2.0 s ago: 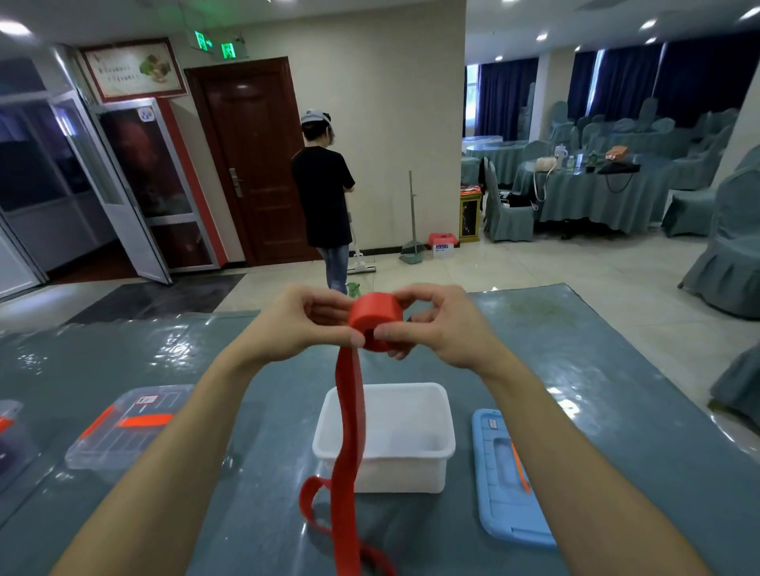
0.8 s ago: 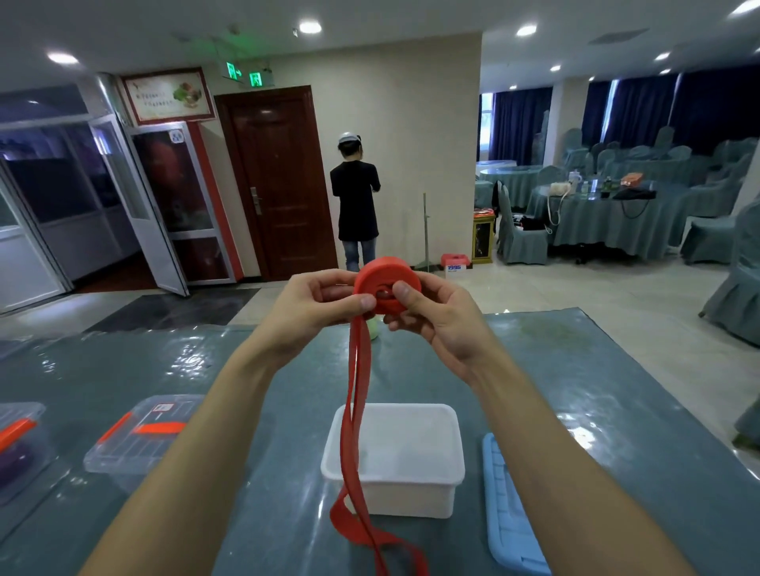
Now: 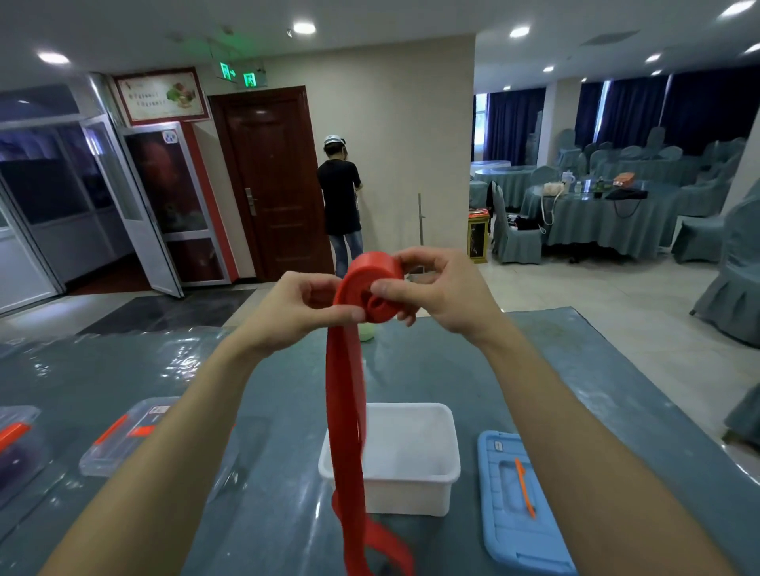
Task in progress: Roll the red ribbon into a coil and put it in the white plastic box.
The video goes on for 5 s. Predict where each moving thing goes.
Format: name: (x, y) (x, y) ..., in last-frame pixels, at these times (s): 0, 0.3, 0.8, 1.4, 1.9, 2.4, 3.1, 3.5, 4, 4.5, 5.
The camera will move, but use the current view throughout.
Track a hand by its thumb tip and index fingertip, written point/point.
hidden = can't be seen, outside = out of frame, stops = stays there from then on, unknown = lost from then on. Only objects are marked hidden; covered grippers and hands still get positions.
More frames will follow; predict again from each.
red ribbon: (370, 289) (365, 282) (358, 306) (359, 350) (371, 344) (381, 315) (370, 369) (376, 324) (361, 392) (370, 355) (351, 402)
left hand: (360, 316)/(361, 297) (361, 302)/(356, 283) (352, 322)/(350, 289) (359, 361)/(358, 333) (362, 361)/(364, 332) (364, 331)/(370, 301) (369, 380)/(374, 343) (356, 337)/(361, 308) (362, 403)/(366, 370) (353, 362)/(357, 335) (353, 414)/(353, 380)
right hand: (376, 288)/(385, 266) (376, 280)/(375, 273) (359, 324)/(362, 294) (363, 359)/(363, 324) (378, 359)/(379, 321) (389, 316)/(388, 293) (370, 391)/(377, 361) (378, 331)/(380, 309) (360, 417)/(370, 380) (365, 361)/(372, 345) (354, 426)/(365, 395)

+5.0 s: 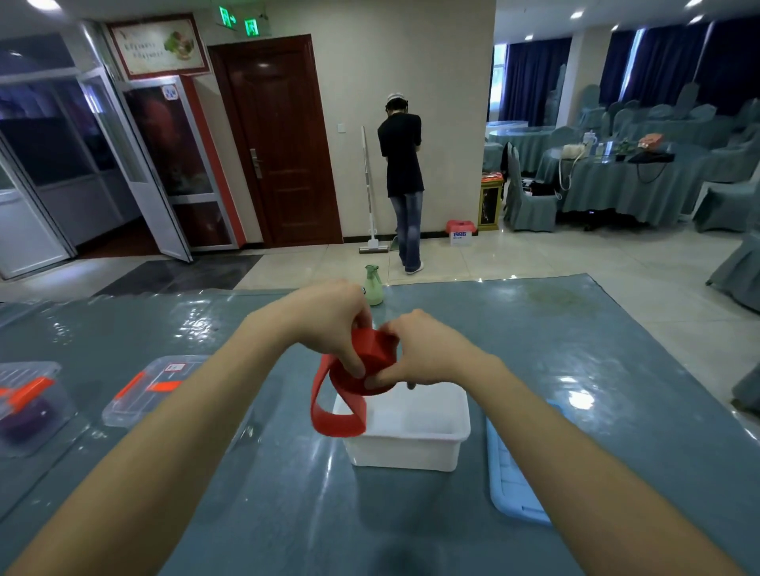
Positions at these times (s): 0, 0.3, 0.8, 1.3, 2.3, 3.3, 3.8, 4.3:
red ribbon: (365, 361) (380, 321) (376, 353) (385, 322) (355, 353) (367, 397) (400, 393) (402, 413)
left hand: (367, 372)/(367, 340) (354, 343)/(359, 311) (368, 371)/(356, 348) (362, 351)/(366, 319) (336, 352)/(346, 328) (361, 394)/(359, 367) (377, 378)/(387, 379) (398, 430)/(385, 416)
right hand: (368, 384)/(379, 354) (383, 335)/(388, 315) (384, 371)/(388, 320) (391, 332)/(394, 310) (365, 356)/(371, 338) (355, 445)/(390, 374) (391, 422)/(415, 392) (396, 436)/(418, 424)

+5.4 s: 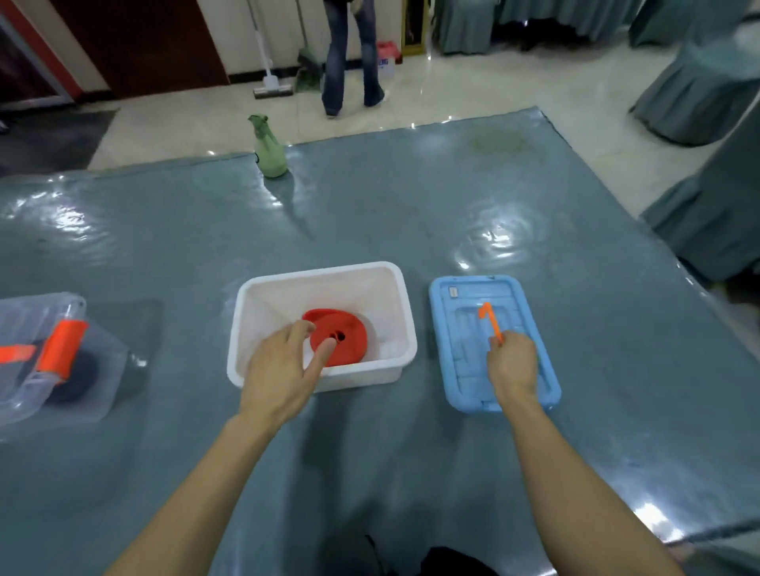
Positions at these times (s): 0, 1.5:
blue lid with orange handle: (490, 340) (329, 320)
left hand: (326, 338)/(313, 333) (242, 357)/(235, 333)
right hand: (498, 341)/(500, 350) (329, 362)/(336, 323)

